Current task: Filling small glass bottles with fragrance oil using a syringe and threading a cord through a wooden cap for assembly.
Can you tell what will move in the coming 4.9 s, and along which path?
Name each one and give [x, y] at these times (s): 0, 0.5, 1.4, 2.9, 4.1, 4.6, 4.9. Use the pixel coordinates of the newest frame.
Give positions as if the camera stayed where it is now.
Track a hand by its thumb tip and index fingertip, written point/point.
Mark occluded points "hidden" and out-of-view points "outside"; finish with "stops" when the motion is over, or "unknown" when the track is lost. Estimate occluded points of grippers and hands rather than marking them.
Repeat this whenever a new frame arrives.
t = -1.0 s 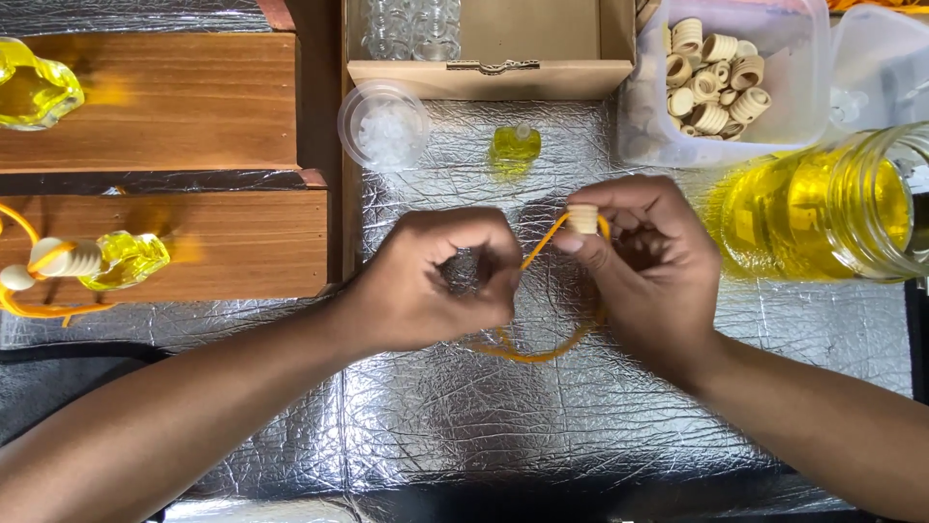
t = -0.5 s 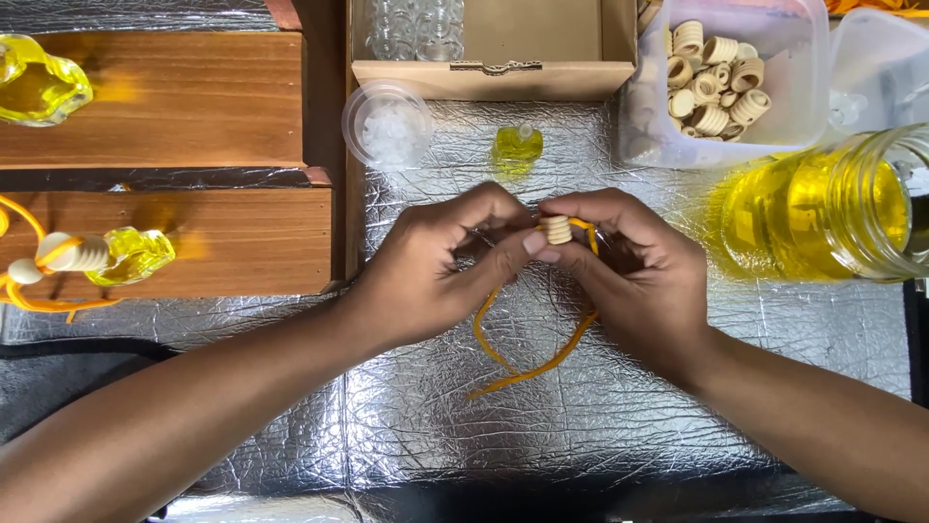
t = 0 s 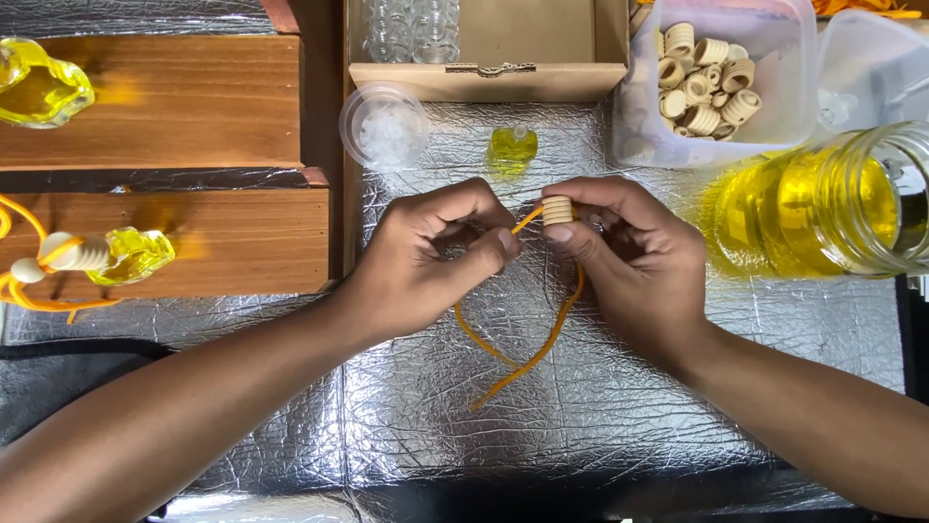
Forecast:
ribbed wooden cap: [557, 211] [537, 229] [532, 253] [553, 216] [571, 194] [545, 223] [524, 236]
orange cord: [555, 328] [551, 334] [545, 348] [540, 339] [550, 331] [538, 336] [546, 343]
left hand: [514, 243]/[502, 256] [517, 238]/[520, 233] [505, 263]/[503, 260] [548, 327]/[533, 314] [548, 376]/[512, 345] [511, 244]/[497, 220] [524, 257]/[529, 215]
right hand: [552, 228]/[554, 192] [533, 248]/[540, 206] [527, 282]/[544, 240] [562, 222]/[585, 205] [585, 195]/[607, 192] [553, 229]/[564, 215] [533, 250]/[535, 218]

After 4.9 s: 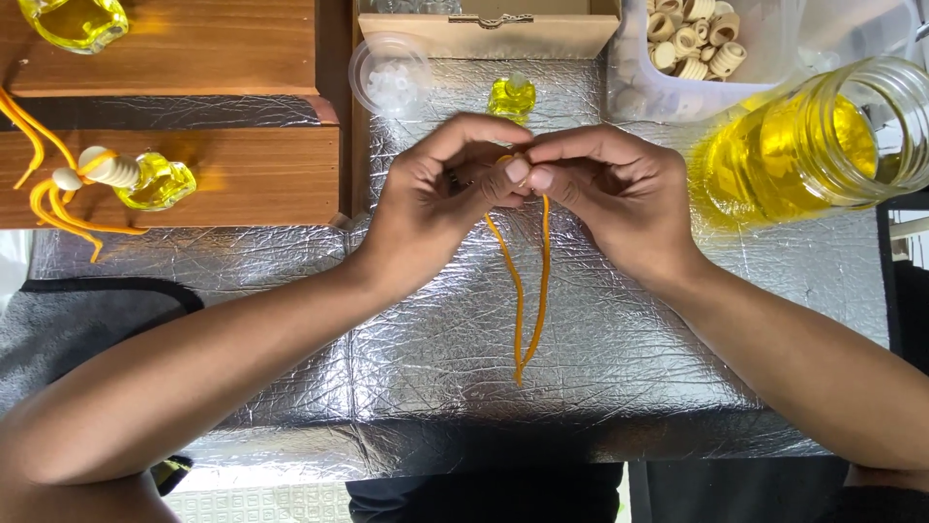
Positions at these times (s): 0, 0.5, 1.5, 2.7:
ribbed wooden cap: [523, 167] [520, 176] [518, 188] [525, 185]
orange cord: [543, 269] [547, 276] [547, 281] [517, 284]
left hand: [522, 182]/[527, 144] [516, 177]/[522, 166] [512, 187]/[485, 164] [510, 187]/[506, 142]

